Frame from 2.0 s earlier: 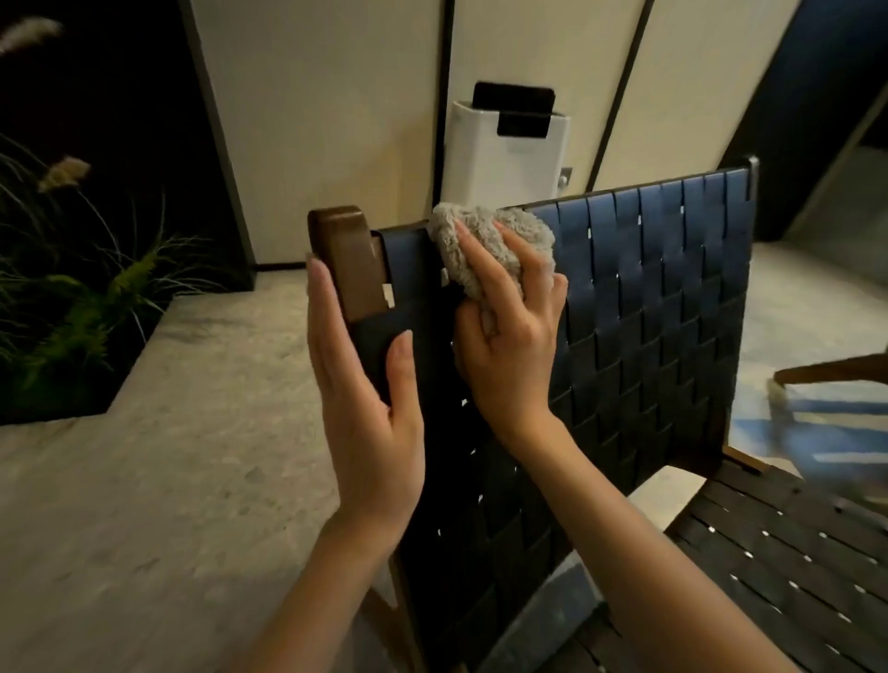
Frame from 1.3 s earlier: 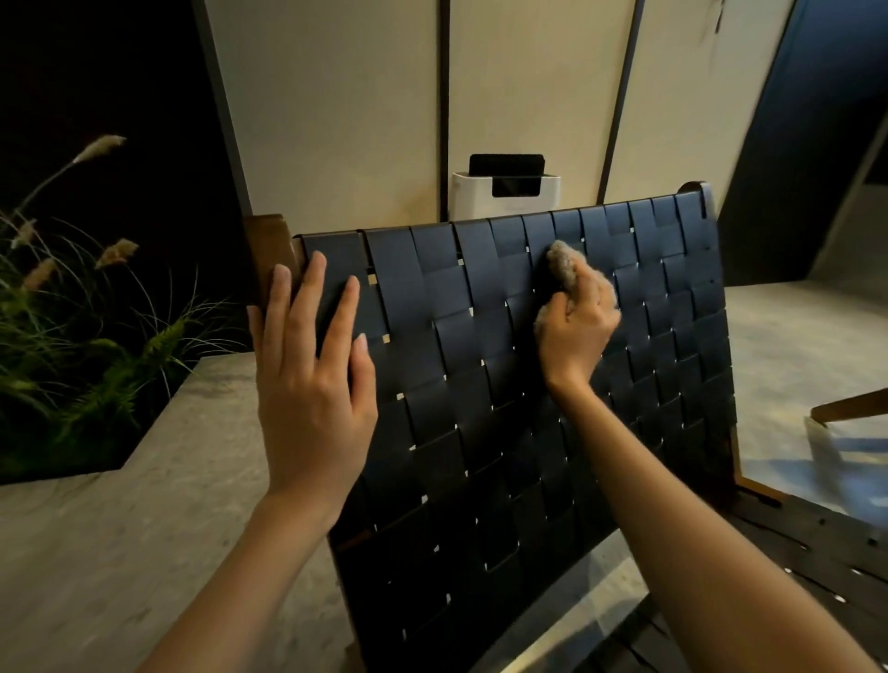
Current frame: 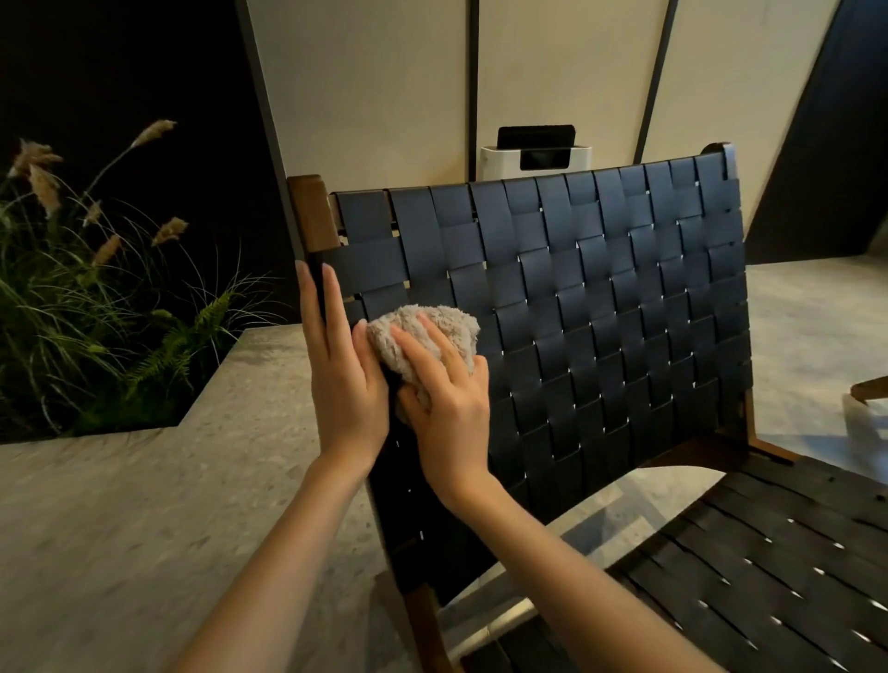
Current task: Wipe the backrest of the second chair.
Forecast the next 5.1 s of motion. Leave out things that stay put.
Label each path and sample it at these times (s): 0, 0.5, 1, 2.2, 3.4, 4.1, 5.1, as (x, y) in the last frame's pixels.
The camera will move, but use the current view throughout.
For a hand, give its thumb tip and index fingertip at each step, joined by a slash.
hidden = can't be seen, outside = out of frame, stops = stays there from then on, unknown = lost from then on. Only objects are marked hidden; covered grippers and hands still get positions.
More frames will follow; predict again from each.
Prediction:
gray cleaning cloth: (423, 343) (613, 318) (431, 414) (444, 470) (539, 495) (597, 486) (442, 613)
left hand: (360, 316)/(319, 267) (380, 337)/(358, 290) (375, 373)/(321, 325) (402, 465)/(360, 400) (422, 487)/(371, 419) (440, 478)/(394, 411) (344, 521)/(359, 453)
right hand: (408, 374)/(401, 326) (603, 327)/(620, 292) (407, 450)/(410, 403) (423, 512)/(426, 464) (515, 550)/(521, 490) (574, 510)/(602, 455) outside/(404, 619)

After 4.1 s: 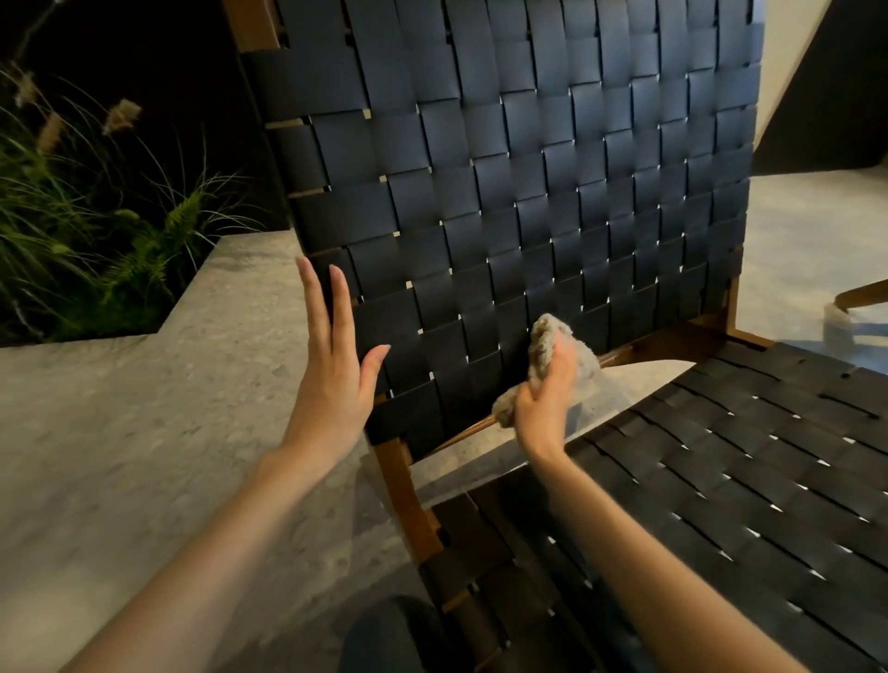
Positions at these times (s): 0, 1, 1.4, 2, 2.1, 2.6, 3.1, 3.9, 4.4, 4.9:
gray cleaning cloth: (552, 362) (392, 472) (395, 520) (403, 514) (433, 513) (515, 472) (632, 408) (599, 423) (523, 443) (450, 493)
left hand: (387, 345)/(331, 268) (285, 387)/(292, 309) (297, 391)/(291, 314) (323, 415)/(310, 337) (336, 422)/(330, 348) (449, 509)/(445, 457) (568, 491)/(566, 454) (512, 507)/(518, 469) (452, 559)/(467, 516) (433, 579)/(443, 534)
right hand: (528, 386)/(559, 333) (393, 526)/(353, 478) (423, 548)/(375, 524) (414, 559)/(386, 516) (412, 559)/(391, 504) (495, 479)/(482, 458) (614, 415)/(606, 399) (577, 428)/(560, 421) (512, 473)/(498, 449) (433, 514)/(421, 494)

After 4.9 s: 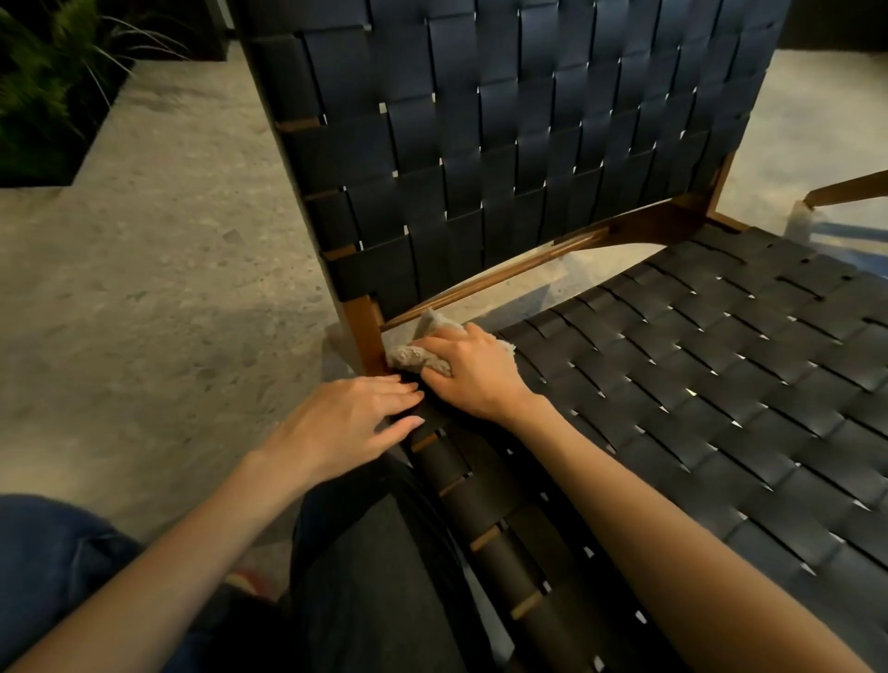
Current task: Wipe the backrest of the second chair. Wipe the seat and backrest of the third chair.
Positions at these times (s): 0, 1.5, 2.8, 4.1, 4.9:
gray cleaning cloth: (437, 347) (385, 290) hidden outside outside
left hand: (419, 415)/(430, 381) (278, 212)/(327, 204) unknown
right hand: (420, 363)/(409, 346) (395, 280)/(389, 267) unknown

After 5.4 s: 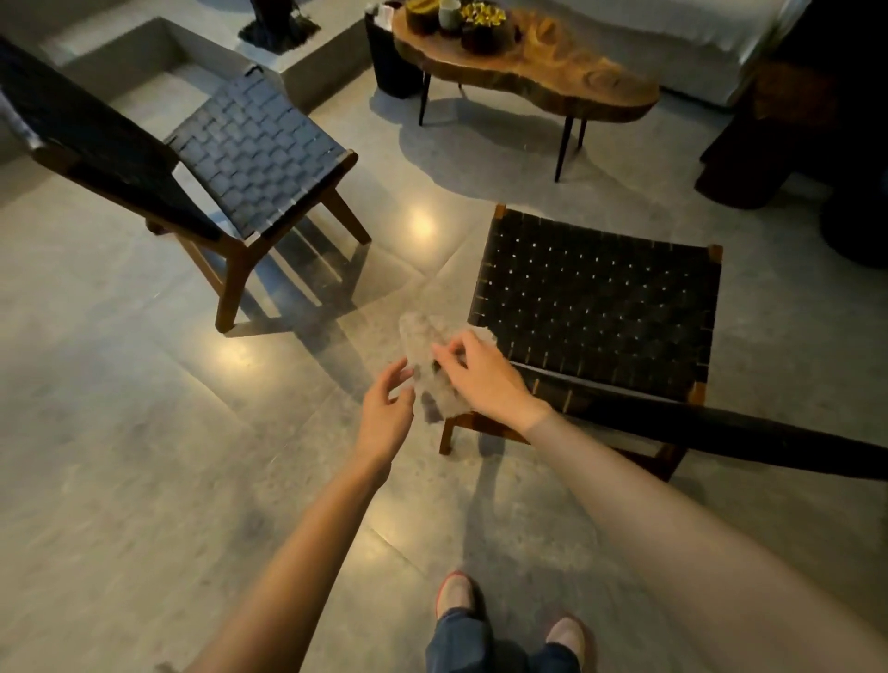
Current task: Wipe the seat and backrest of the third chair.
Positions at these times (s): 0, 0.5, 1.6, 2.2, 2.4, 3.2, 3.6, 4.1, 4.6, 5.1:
gray cleaning cloth: (438, 364) (440, 366) (511, 363) (526, 377) (567, 394) (822, 451) outside outside outside (814, 557)
left hand: (410, 381)/(405, 352) (411, 367)/(408, 340) (430, 402)/(457, 340) (471, 398)/(485, 339) (502, 410)/(518, 349) (737, 476)/(748, 415) (797, 495)/(822, 437) (788, 495)/(823, 438) (856, 550)/(844, 488) (805, 558)/(822, 538)
right hand: (436, 345)/(444, 353) (437, 379)/(436, 350) (475, 399)/(495, 335) (493, 387)/(502, 342) (529, 407)/(540, 360) (786, 466)/(784, 423) outside outside outside (831, 561)/(853, 520)

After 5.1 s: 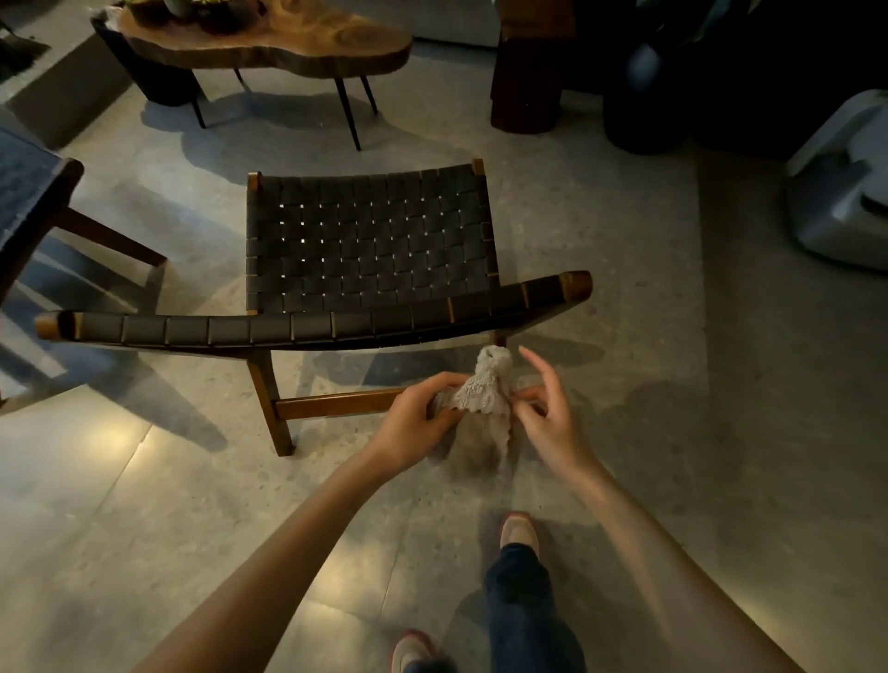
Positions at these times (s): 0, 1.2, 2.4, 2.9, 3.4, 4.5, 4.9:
gray cleaning cloth: (483, 402) (476, 379) (551, 301) (532, 312) (507, 327) (481, 380) (450, 410)
left hand: (463, 406)/(478, 380) (472, 369)/(480, 358) (539, 318)/(523, 289) (520, 331)/(512, 305) (495, 328)/(505, 328) (465, 367)/(467, 358) (463, 375)/(458, 369)
right hand: (507, 401)/(515, 351) (507, 363)/(502, 354) (566, 312)/(582, 289) (541, 326)/(549, 304) (519, 334)/(517, 321) (484, 356)/(484, 342) (452, 402)/(459, 366)

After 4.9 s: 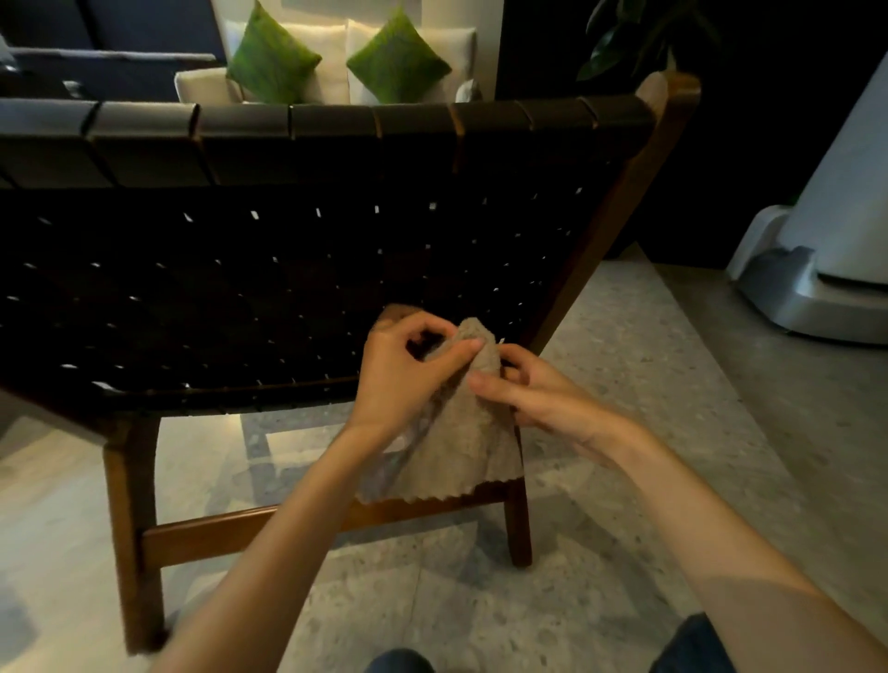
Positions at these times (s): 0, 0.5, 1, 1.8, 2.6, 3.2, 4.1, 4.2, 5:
gray cleaning cloth: (458, 423) (483, 415) (450, 371) (518, 210) (468, 340) (485, 260) (424, 351) (424, 363) (350, 223)
left hand: (477, 340)/(466, 335) (453, 391)/(444, 383) (432, 410)/(439, 352) (398, 336)/(426, 261) (367, 356)/(405, 293) (313, 348)/(329, 261) (301, 365)/(331, 290) (296, 367)/(329, 291) (251, 356)/(248, 268)
right hand: (464, 385)/(466, 349) (486, 362)/(500, 351) (439, 358)/(454, 318) (490, 219)/(479, 199) (473, 366)/(453, 350) (468, 278)/(458, 252) (433, 372)/(401, 361) (441, 411)/(407, 384) (353, 206)/(319, 179)

